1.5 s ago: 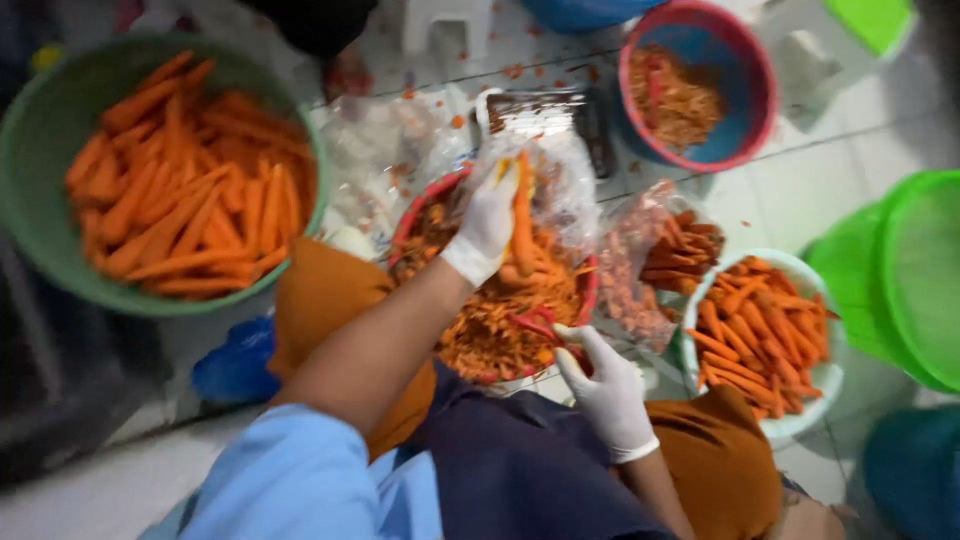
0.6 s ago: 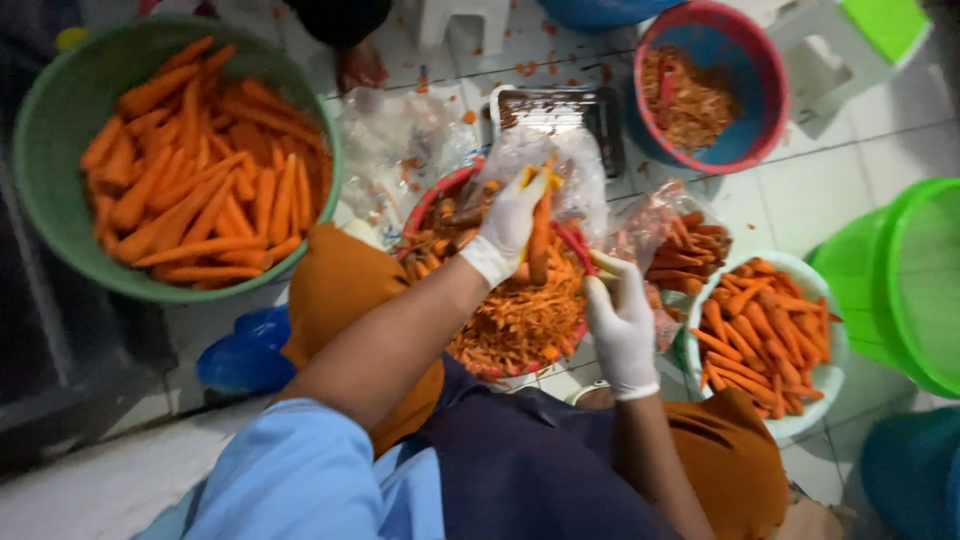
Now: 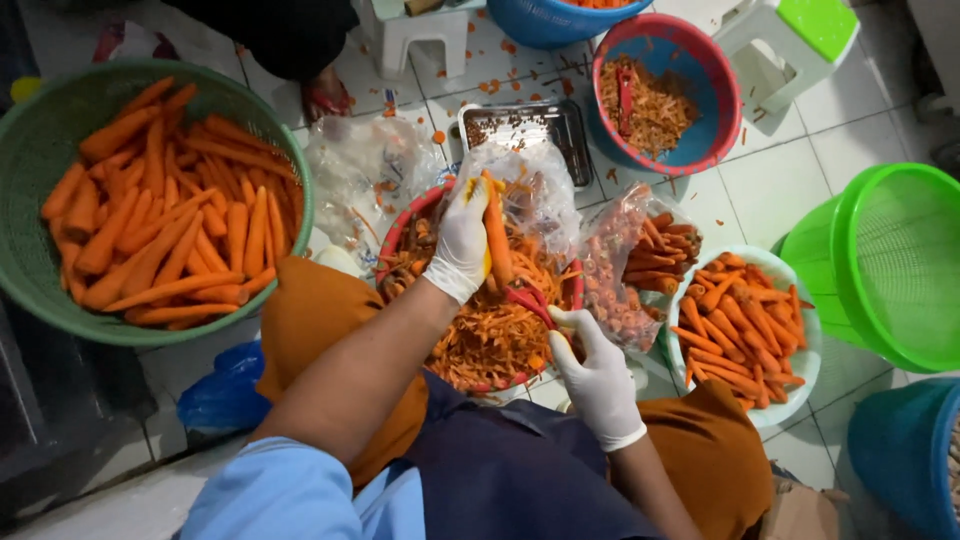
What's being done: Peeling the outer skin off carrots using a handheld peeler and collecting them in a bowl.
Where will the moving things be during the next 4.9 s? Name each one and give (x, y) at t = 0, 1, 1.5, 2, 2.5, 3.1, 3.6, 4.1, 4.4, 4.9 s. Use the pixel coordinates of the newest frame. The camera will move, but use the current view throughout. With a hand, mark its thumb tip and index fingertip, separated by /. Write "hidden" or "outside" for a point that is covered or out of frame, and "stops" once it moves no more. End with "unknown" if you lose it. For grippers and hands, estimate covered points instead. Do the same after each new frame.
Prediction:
red handheld peeler: (537, 307) (545, 302) (516, 326) (539, 258) (541, 316) (596, 280) (634, 221) (562, 237) (553, 232) (549, 283)
slender carrot: (497, 234) (487, 217) (491, 209) (505, 222) (489, 219) (528, 327) (557, 229) (510, 205) (524, 215) (496, 205)
left hand: (477, 173)/(484, 172) (475, 158)/(489, 157) (473, 150)/(493, 156) (487, 162)/(513, 177) (470, 157)/(503, 166) (557, 303)/(567, 281) (537, 227)/(539, 211) (495, 160)/(507, 175) (519, 166)/(532, 167) (473, 149)/(501, 149)
right hand: (549, 334)/(550, 311) (559, 335)/(559, 311) (524, 352)/(523, 327) (545, 295)/(554, 261) (560, 343)/(555, 312) (570, 299)/(572, 296) (614, 240)/(600, 233) (575, 258)/(582, 225) (557, 259)/(562, 230) (557, 316)/(560, 288)

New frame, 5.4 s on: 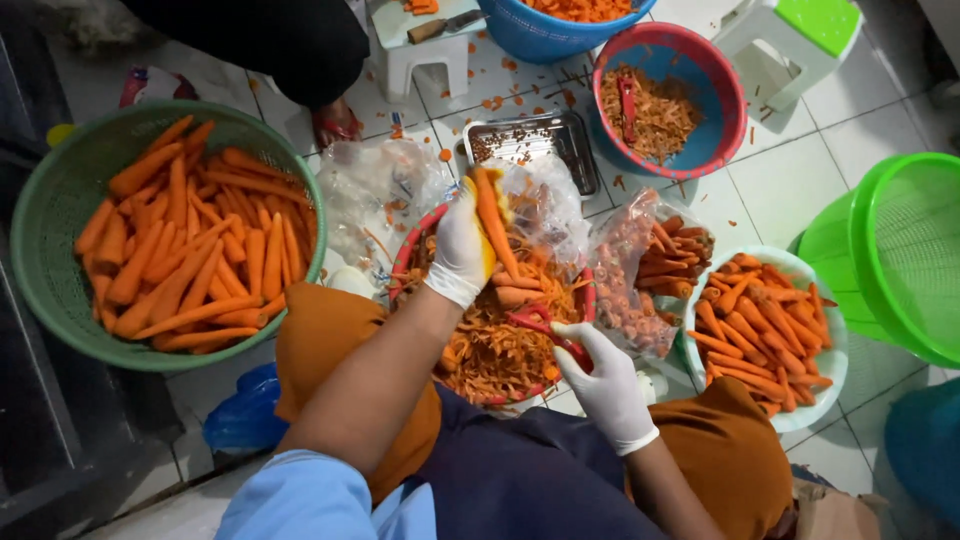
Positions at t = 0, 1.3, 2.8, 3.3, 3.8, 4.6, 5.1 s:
red handheld peeler: (546, 327) (530, 330) (547, 317) (549, 274) (556, 259) (544, 327) (583, 308)
slender carrot: (494, 222) (491, 209) (487, 213) (503, 221) (509, 225) (501, 230) (534, 281)
left hand: (465, 176)/(494, 173) (455, 157)/(485, 158) (445, 156)/(480, 157) (480, 171)/(496, 174) (489, 173)/(512, 176) (466, 163)/(500, 180) (519, 229)/(540, 244)
right hand: (549, 345)/(551, 322) (538, 350)/(536, 324) (560, 346)/(560, 316) (556, 304)/(556, 273) (567, 284)/(568, 252) (562, 346)/(554, 328) (538, 316)/(542, 302)

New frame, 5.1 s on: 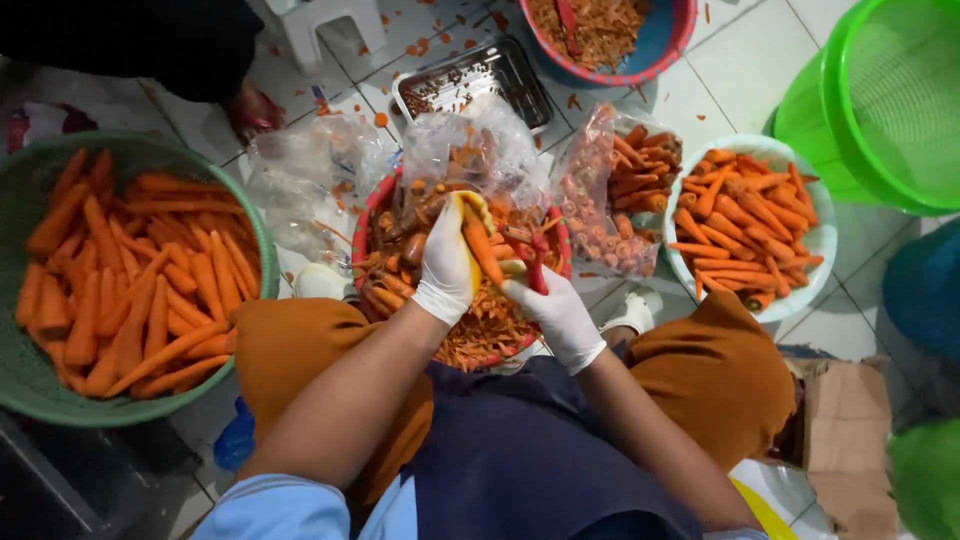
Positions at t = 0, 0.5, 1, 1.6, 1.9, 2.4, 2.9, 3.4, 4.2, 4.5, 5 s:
red handheld peeler: (537, 264) (659, 252) (724, 303) (741, 283) (740, 264) (568, 185) (476, 226) (511, 229) (485, 198) (507, 298) (487, 229)
slender carrot: (482, 247) (646, 215) (721, 289) (723, 268) (694, 250) hidden hidden hidden hidden hidden hidden
thick tapered carrot: (490, 256) (490, 256) (490, 256) (489, 265) (490, 234) (490, 201) (453, 196) (448, 188) (463, 190) (443, 181) (454, 181)
left hand: (453, 195)/(479, 205) (508, 242)/(510, 234) (489, 280)/(492, 249) (486, 284)/(484, 248) (496, 242)/(482, 212) (472, 173)/(470, 139) (412, 157)/(418, 142) (402, 138)/(432, 142) (420, 141)/(454, 132) (392, 141)/(412, 123) (413, 138)/(427, 126)
right hand: (491, 284)/(495, 268) (636, 245)/(637, 248) (696, 283)/(702, 289) (695, 284)/(693, 293) (715, 255)/(724, 255) (574, 220)/(576, 185) (484, 257)/(482, 230) (520, 255)/(529, 225) (495, 231)/(497, 212) (519, 317)/(522, 310) (497, 262)/(494, 234)

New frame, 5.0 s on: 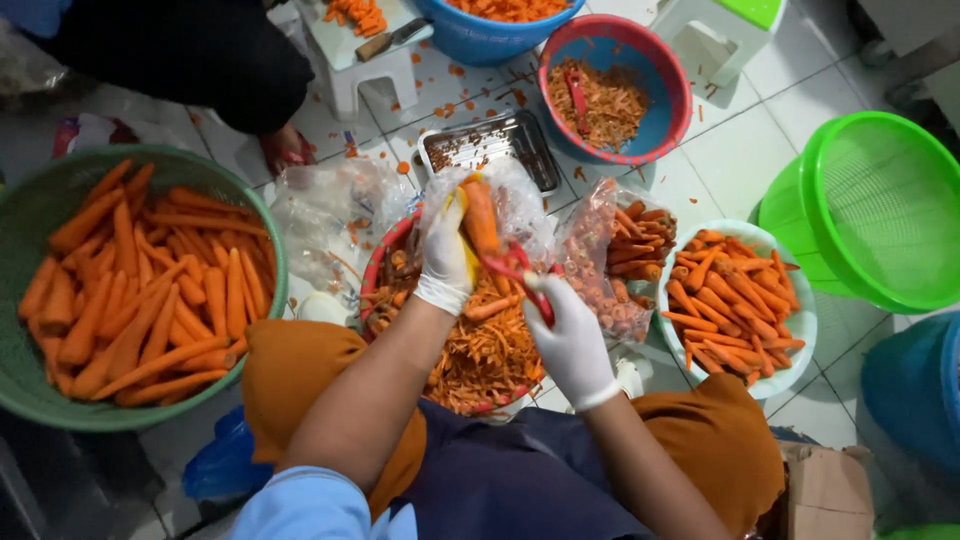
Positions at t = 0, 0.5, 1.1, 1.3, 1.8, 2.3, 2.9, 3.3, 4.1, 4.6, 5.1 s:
red handheld peeler: (518, 274) (527, 237) (522, 319) (519, 342) (508, 250) (535, 252) (527, 318) (506, 251) (510, 272) (524, 250) (520, 340)
thick tapered carrot: (483, 231) (485, 234) (466, 228) (444, 208) (478, 240) (479, 234) (456, 225) (481, 242) (474, 237) (477, 232) (457, 224)
left hand: (459, 189)/(470, 180) (453, 181)/(481, 181) (426, 187)/(445, 175) (393, 175)/(435, 170) (459, 186)/(462, 184) (442, 178)/(463, 169) (404, 171)/(454, 168) (453, 186)/(469, 180) (444, 191)/(462, 188) (434, 166)/(468, 180) (421, 168)/(444, 171)
right hand: (524, 306)/(523, 280) (530, 266)/(535, 241) (530, 343)/(526, 315) (535, 368)/(528, 354) (516, 279)/(515, 258) (543, 285)/(545, 260) (542, 351)/(540, 323) (515, 275)/(516, 252) (517, 304)/(515, 277) (532, 281)/(536, 254) (530, 364)/(528, 338)

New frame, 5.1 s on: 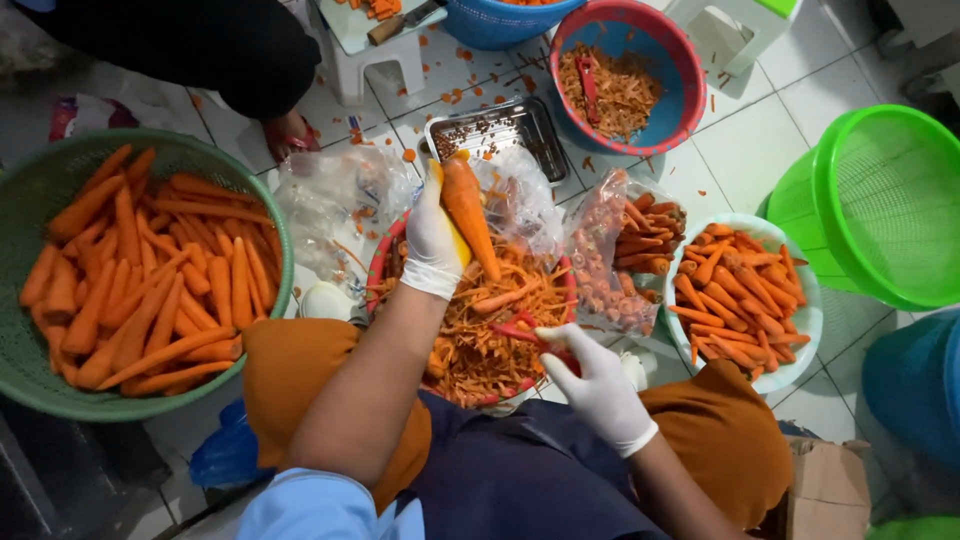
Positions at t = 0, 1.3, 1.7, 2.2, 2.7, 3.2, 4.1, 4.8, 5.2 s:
red handheld peeler: (530, 334) (601, 239) (579, 234) (621, 190) (557, 206) (547, 225) (504, 284) (510, 313) (530, 313)
thick tapered carrot: (468, 214) (515, 265) (536, 295) (548, 217) (503, 203) (510, 213) (464, 258) stops
left hand: (432, 155)/(455, 158) (504, 205)/(536, 204) (557, 238)/(560, 237) (517, 214)/(509, 205) (466, 168)/(492, 175) (485, 163)/(509, 177) (435, 215)/(460, 220) (421, 214)/(446, 216) (422, 219)/(448, 224)
right hand: (540, 359)/(538, 333) (613, 275)/(611, 232) (554, 269)/(553, 237) (580, 223)/(588, 192) (551, 235)/(551, 211) (559, 252)/(558, 228) (515, 304)/(513, 282) (525, 340)/(523, 323) (543, 336)/(544, 313)

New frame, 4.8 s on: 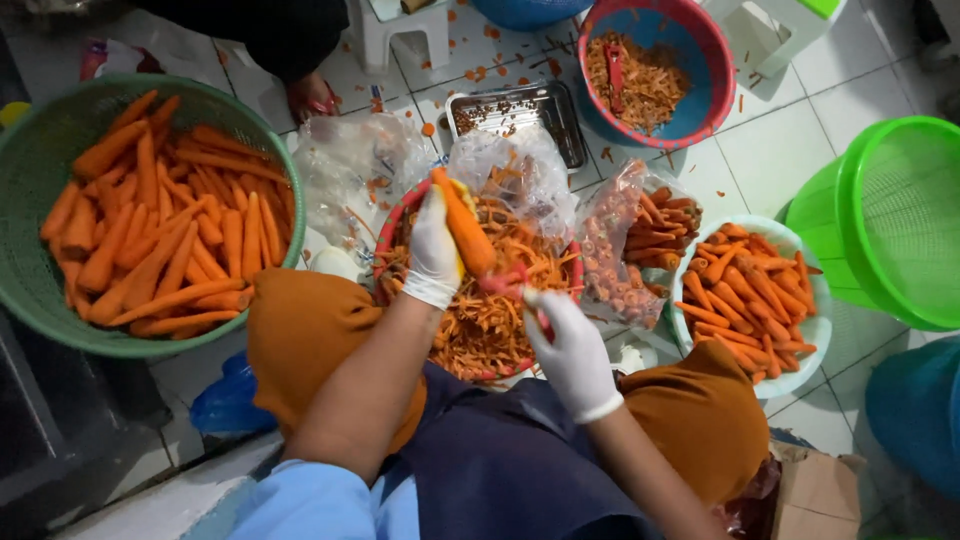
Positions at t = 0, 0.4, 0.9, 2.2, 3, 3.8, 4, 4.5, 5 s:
red handheld peeler: (513, 288) (533, 290) (515, 260) (515, 261) (519, 289) (525, 266) (515, 304) (520, 255) (527, 313)
thick tapered carrot: (465, 228) (470, 231) (484, 245) (482, 241) (473, 233) (492, 239) (478, 235) (490, 233) (471, 220)
left hand: (432, 184)/(457, 188) (433, 190)/(458, 197) (469, 196)/(467, 205) (460, 195)/(475, 202) (442, 186)/(463, 193) (483, 198)/(480, 204) (457, 191)/(452, 196) (477, 191)/(487, 196) (442, 174)/(460, 180)
right hand: (525, 316)/(525, 299) (544, 314)/(546, 291) (523, 284)/(523, 262) (520, 283)/(521, 261) (527, 317)/(526, 296) (534, 287)/(535, 263) (526, 328)/(525, 313) (525, 280)/(526, 257) (538, 339)/(539, 318)

